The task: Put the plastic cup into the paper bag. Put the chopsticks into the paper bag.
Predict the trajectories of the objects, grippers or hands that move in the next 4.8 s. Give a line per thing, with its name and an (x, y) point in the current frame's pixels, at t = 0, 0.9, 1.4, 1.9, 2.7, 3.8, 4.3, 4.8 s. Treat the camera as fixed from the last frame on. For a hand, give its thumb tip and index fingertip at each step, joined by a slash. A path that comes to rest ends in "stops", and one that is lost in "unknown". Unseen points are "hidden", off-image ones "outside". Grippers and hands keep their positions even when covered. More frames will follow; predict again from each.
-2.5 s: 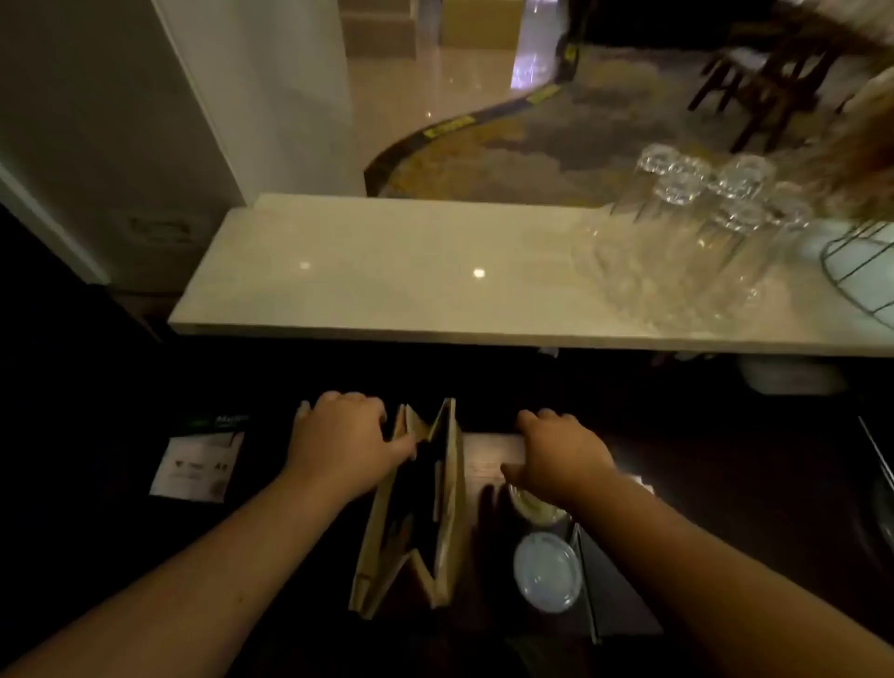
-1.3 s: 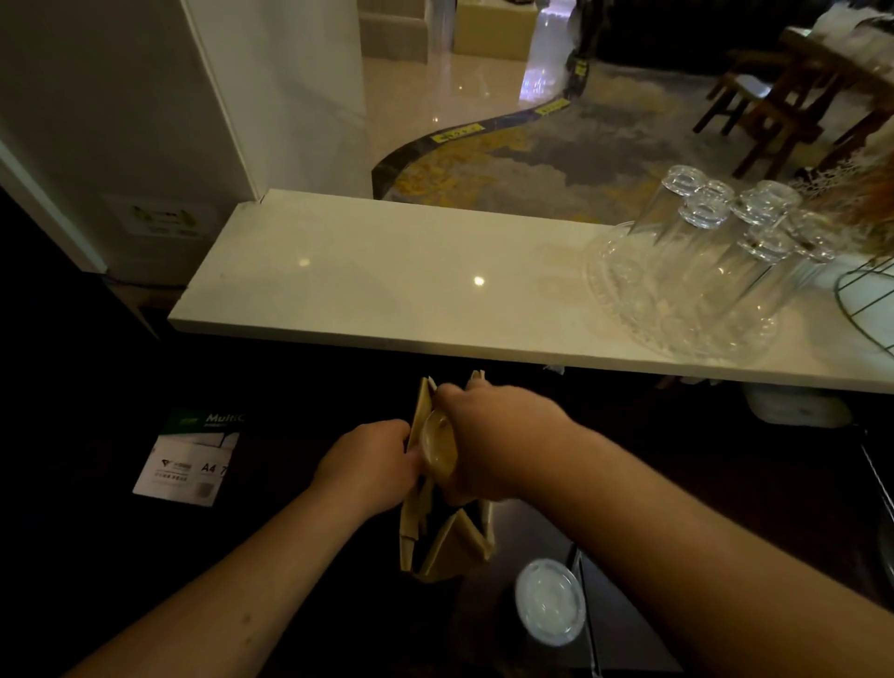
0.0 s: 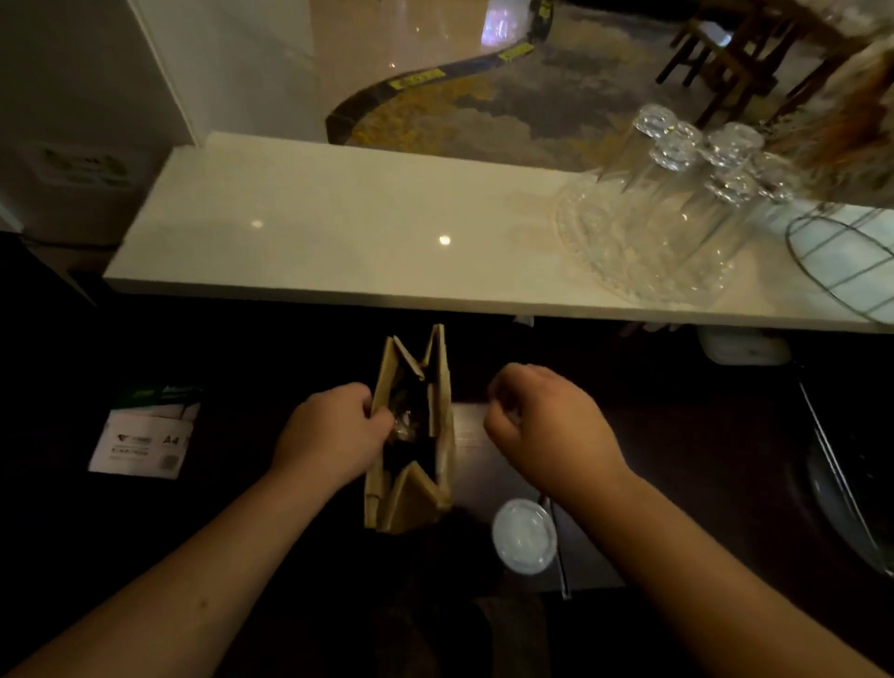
lidded plastic cup: (524, 537) (442, 398) (399, 434) (400, 448) (401, 467) stops
wrapped dark chopsticks: (557, 548) (557, 548) (557, 548) (557, 548) (557, 548) (399, 359) hidden hidden
white tissue paper: (578, 497) (578, 497) (578, 497) (578, 497) (578, 497) (578, 497) (578, 497) (488, 439)
left hand: (382, 404)/(361, 428) (384, 417)/(358, 438) (373, 421)/(351, 443) (377, 423)/(356, 441) (387, 417)/(364, 439) (379, 410)/(356, 430) (377, 416)/(358, 432) (369, 411)/(346, 433)
right hand: (489, 410)/(490, 396) (436, 459)/(431, 342) (399, 481)/(408, 402) (402, 494)/(411, 431) (552, 447)/(568, 464) (399, 400)/(408, 395) (407, 439)/(410, 440) (534, 410)/(539, 406)

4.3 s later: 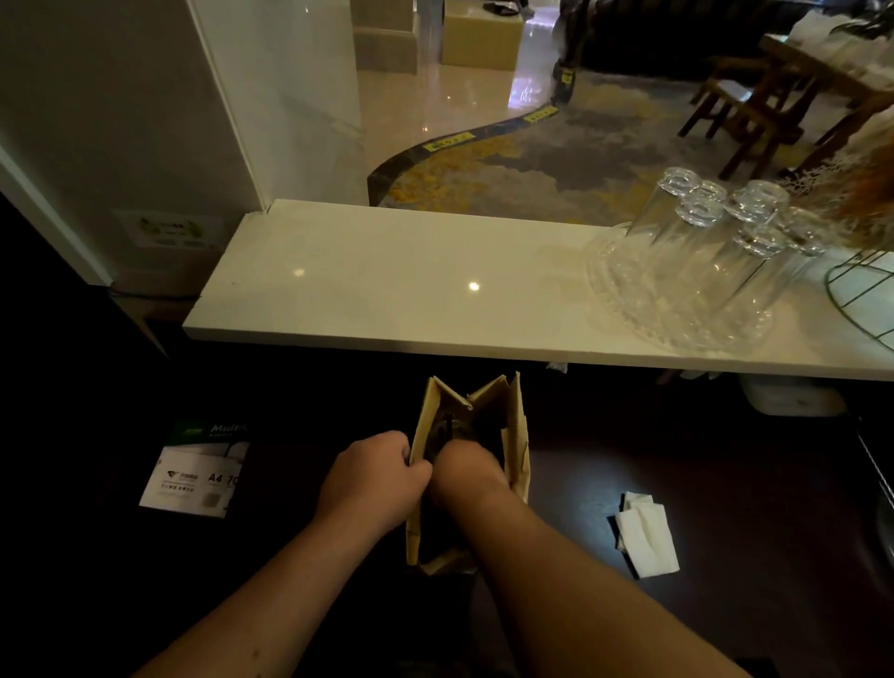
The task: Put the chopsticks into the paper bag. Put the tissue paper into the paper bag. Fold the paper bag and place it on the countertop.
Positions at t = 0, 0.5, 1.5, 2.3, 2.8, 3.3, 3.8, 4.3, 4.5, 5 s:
brown paper bag: (469, 472) (469, 472) (469, 472) (471, 468) (470, 472) (469, 477) (470, 479) (478, 459) (506, 395) (533, 192)
white tissue paper: (647, 535) (585, 503) (450, 432) (451, 473) (451, 473) hidden hidden hidden hidden hidden
left hand: (417, 459)/(400, 474) (411, 454)/(389, 474) (416, 449)/(393, 472) (398, 428)/(403, 409) (451, 443)/(445, 412) (403, 445)/(413, 438) (413, 438)/(406, 439) (406, 414)/(402, 414) (405, 332)/(405, 330) (441, 132)/(428, 140)
right hand: (445, 483)/(448, 484) (572, 457)/(576, 453) (444, 495)/(439, 467) (531, 429)/(535, 428) (506, 427)/(501, 415) (513, 444)/(503, 427) (527, 447)/(528, 447) (543, 428)/(546, 436) (575, 352)/(578, 358) (622, 154)/(612, 161)

